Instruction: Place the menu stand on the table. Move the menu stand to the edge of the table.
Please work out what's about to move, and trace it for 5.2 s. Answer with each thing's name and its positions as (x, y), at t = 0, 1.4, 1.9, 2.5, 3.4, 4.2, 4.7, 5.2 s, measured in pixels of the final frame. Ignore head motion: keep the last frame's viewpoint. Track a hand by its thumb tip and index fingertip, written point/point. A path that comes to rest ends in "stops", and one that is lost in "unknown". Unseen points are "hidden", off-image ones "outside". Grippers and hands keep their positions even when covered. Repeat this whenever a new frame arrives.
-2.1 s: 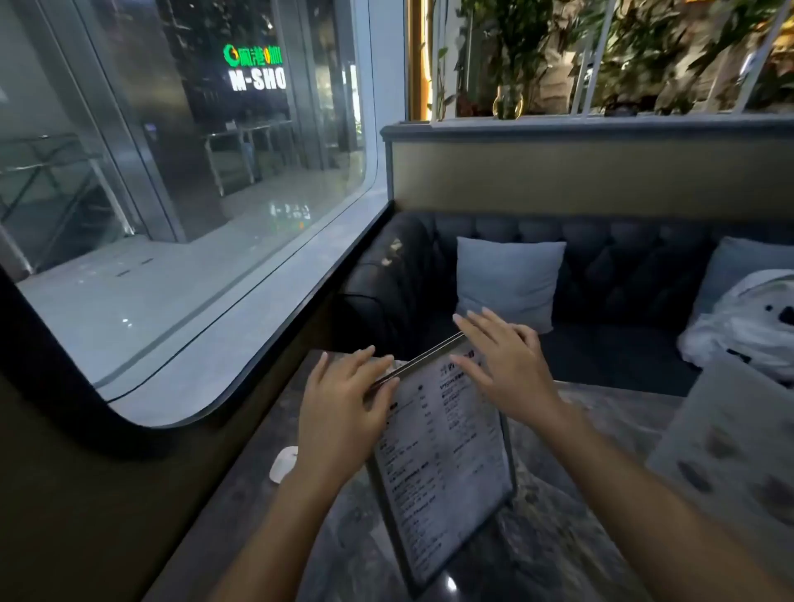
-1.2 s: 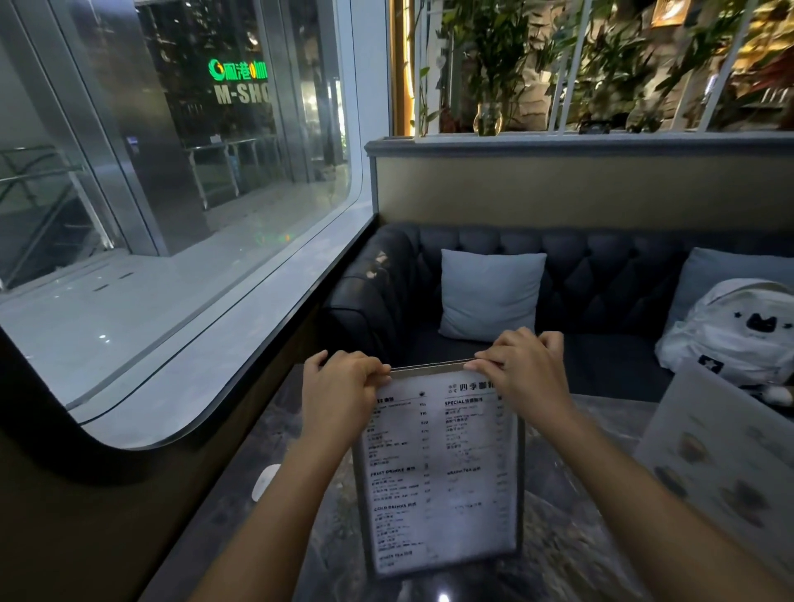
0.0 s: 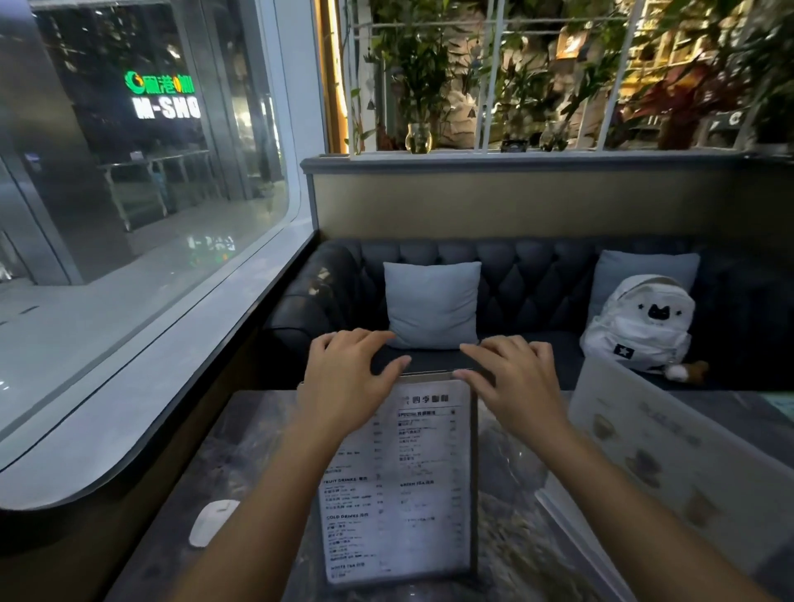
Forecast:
gray-framed text menu stand: (392, 482) (392, 482) (392, 482) (392, 482) (391, 479) (334, 509) outside outside
clear acrylic drink-picture menu stand: (651, 472) (638, 481) (630, 481) stops
left hand: (407, 352)/(392, 327) (603, 382)/(638, 373) (623, 397)/(621, 369) (436, 366)/(415, 338) (320, 494)/(315, 457) (242, 571)/(247, 556) outside outside
right hand: (459, 375)/(466, 350) (749, 408)/(740, 390) (736, 409)/(736, 382) (517, 365)/(524, 332) (471, 471)/(471, 445) (415, 482)/(407, 484) (249, 548)/(239, 553) outside

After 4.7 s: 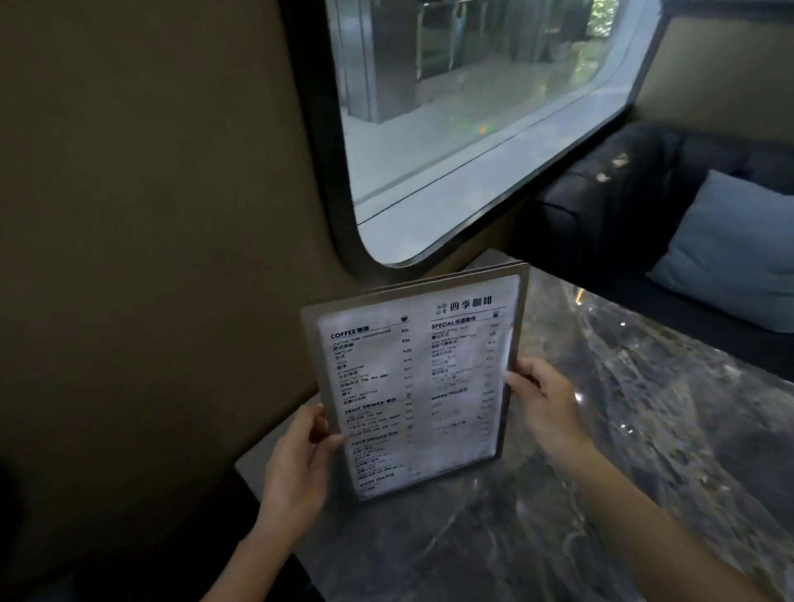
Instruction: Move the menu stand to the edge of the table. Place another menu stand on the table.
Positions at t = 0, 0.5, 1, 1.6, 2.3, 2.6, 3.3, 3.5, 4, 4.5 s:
gray-framed text menu stand: (422, 387) (345, 417) (338, 419) (348, 412) (317, 389) (302, 377) (280, 377) stops
left hand: (338, 432)/(342, 416) (269, 510)/(261, 494) (268, 517)/(246, 498) (301, 549)/(291, 545) (263, 504)/(255, 509) (251, 487)/(243, 489) (271, 485)/(263, 506) (347, 494)/(331, 490) (605, 556)/(576, 501) outside
right hand: (504, 370)/(496, 369) (412, 369)/(404, 365) (409, 385)/(407, 368) (424, 425)/(423, 421) (385, 391)/(388, 395) (370, 380)/(373, 384) (402, 405)/(409, 388) (445, 431)/(459, 401) (684, 596)/(705, 550) outside

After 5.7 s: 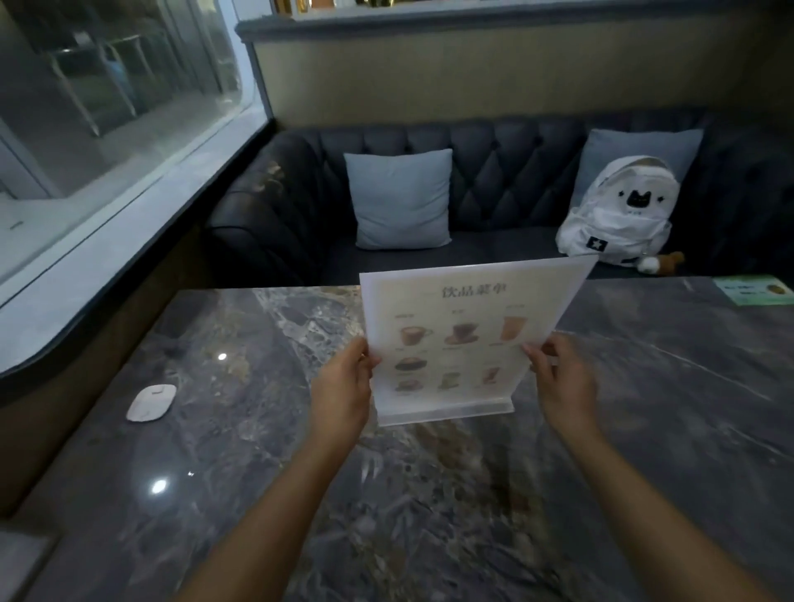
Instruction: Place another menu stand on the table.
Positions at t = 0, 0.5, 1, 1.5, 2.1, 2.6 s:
clear acrylic drink-picture menu stand: (459, 344) (284, 333) (74, 353) outside outside outside
left hand: (368, 356)/(372, 362) (188, 375)/(201, 371) outside outside outside outside
right hand: (527, 344)/(528, 344) (356, 315)/(358, 318) (153, 313)/(154, 310) (70, 312)/(73, 314) (53, 333)/(62, 327) (33, 345)/(49, 335)

